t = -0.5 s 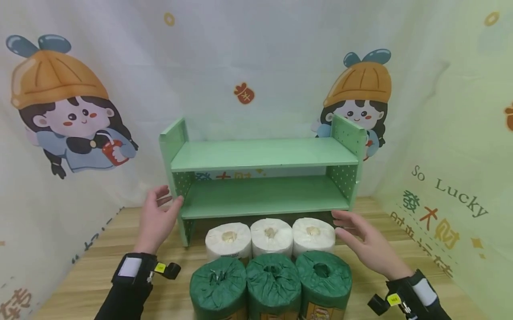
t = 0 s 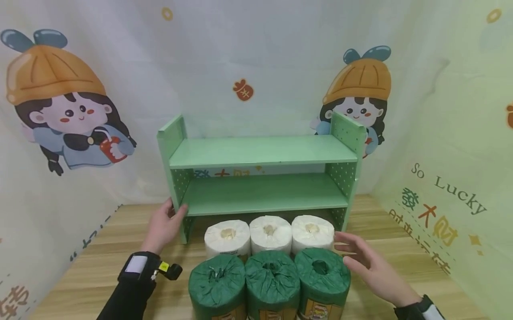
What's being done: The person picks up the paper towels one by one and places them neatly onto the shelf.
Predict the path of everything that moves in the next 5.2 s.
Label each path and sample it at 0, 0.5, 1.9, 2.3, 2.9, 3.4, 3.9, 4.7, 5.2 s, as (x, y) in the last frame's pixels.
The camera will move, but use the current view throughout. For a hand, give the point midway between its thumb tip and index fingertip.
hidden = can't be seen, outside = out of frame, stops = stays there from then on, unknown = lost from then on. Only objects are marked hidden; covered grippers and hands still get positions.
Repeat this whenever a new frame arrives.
green-wrapped paper roll: (322, 285) (322, 285) (325, 286) (327, 286) (333, 284) (340, 276) (336, 257) (288, 219) (268, 206)
right hand: (327, 239) (321, 265) (318, 268) (319, 267) (327, 263) (334, 256) (330, 239) (285, 204) (266, 192)

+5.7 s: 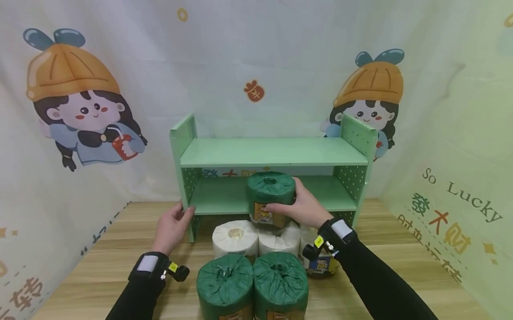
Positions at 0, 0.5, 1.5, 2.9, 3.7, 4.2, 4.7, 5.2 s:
green-wrapped paper roll: (271, 199) (265, 195) (245, 188) (226, 185) stops
right hand: (270, 190) (270, 183) (251, 177) (238, 188) (254, 193) (267, 206) (278, 224) (288, 252)

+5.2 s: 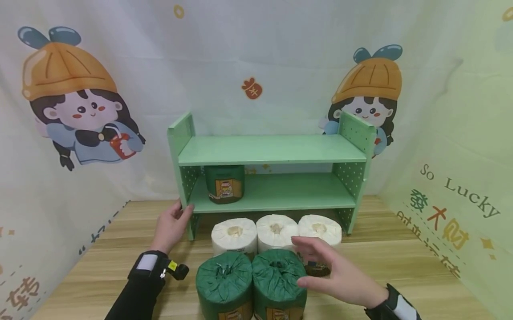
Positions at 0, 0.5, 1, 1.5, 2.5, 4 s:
green-wrapped paper roll: (279, 287) (279, 287) (279, 287) (280, 288) (283, 290) (287, 293)
right hand: (287, 250) (286, 264) (284, 270) (282, 272) (282, 273) (285, 275)

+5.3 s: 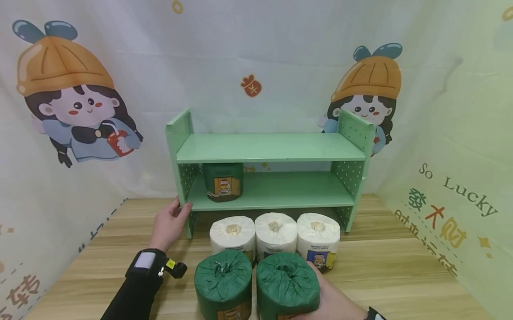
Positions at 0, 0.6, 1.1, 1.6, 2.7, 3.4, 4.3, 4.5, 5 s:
green-wrapped paper roll: (288, 291) (289, 288) (291, 282) (287, 267) (284, 207) (281, 200) (276, 189) (274, 186) (271, 182)
right hand: (282, 275) (284, 272) (284, 266) (280, 254) (278, 198) (278, 190) (279, 183) (279, 180) (272, 179)

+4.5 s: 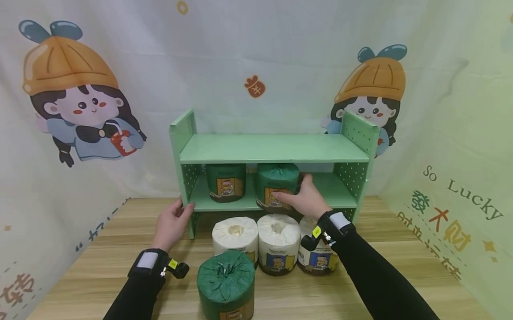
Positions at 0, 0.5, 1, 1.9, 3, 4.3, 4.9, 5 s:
right hand: (282, 181) (274, 180) (274, 178) (281, 178) (251, 246) (235, 271) (239, 278) (239, 278)

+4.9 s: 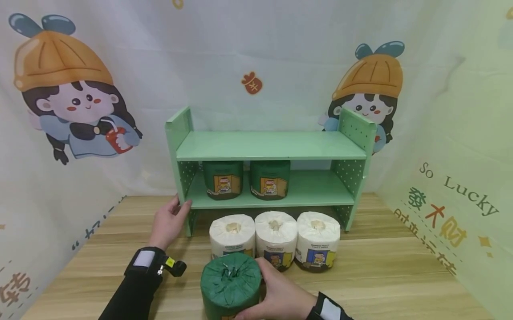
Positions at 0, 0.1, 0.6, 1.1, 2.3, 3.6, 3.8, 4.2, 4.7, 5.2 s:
green-wrapped paper roll: (232, 291) (232, 291) (233, 292) (233, 293) (238, 291) (257, 270) (268, 255) (296, 225) (315, 204) (323, 195)
right hand: (236, 276) (237, 275) (236, 275) (238, 278) (241, 275) (257, 249) (268, 236) (294, 209) (311, 193) (319, 185)

